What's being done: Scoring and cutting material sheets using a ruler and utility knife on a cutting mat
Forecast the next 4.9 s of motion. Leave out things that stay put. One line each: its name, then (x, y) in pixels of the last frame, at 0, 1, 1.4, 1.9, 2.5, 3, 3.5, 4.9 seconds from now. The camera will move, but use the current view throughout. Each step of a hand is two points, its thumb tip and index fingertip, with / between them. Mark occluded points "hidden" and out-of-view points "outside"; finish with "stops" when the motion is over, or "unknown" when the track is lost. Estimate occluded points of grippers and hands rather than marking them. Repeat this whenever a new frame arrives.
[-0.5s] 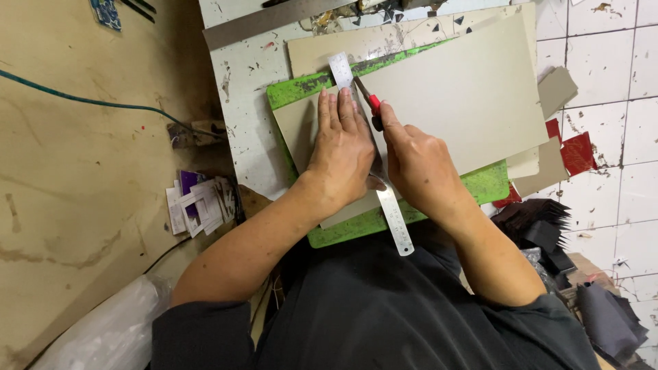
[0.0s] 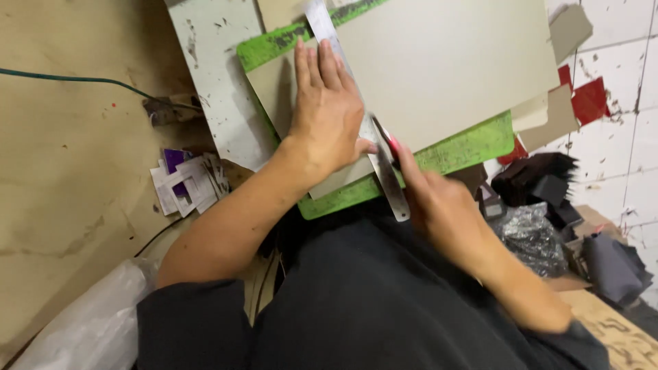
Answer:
red and black utility knife: (392, 144) (354, 53) (406, 181) (409, 113) (352, 57) (418, 195) (355, 53) (349, 56)
right hand: (421, 201)/(400, 146) (378, 97)/(361, 56) (428, 235)/(414, 182) (429, 165)/(418, 113) (366, 132)/(360, 61) (448, 249)/(428, 193) (378, 100)/(363, 58) (372, 99)/(356, 59)

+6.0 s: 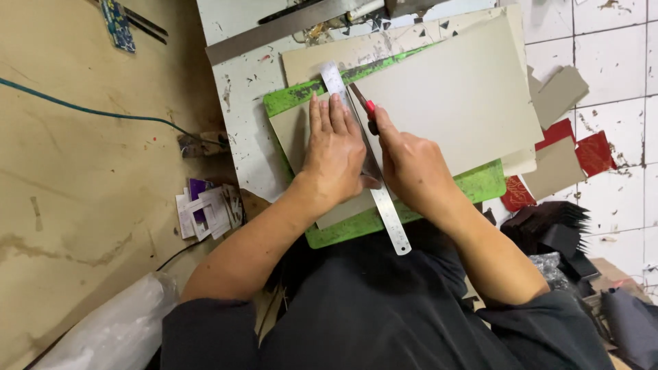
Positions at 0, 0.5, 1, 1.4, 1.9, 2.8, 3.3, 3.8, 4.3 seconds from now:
red and black utility knife: (369, 107) (370, 126) (421, 213) (364, 101) (399, 200) (359, 102) (409, 226) (382, 130) (374, 141)
right hand: (394, 147)/(380, 108) (381, 174)/(375, 129) (457, 269)/(432, 209) (384, 146)/(375, 101) (423, 254)/(404, 197) (379, 140)/(364, 106) (433, 282)/(416, 227) (410, 174)/(390, 129) (397, 186)/(379, 142)

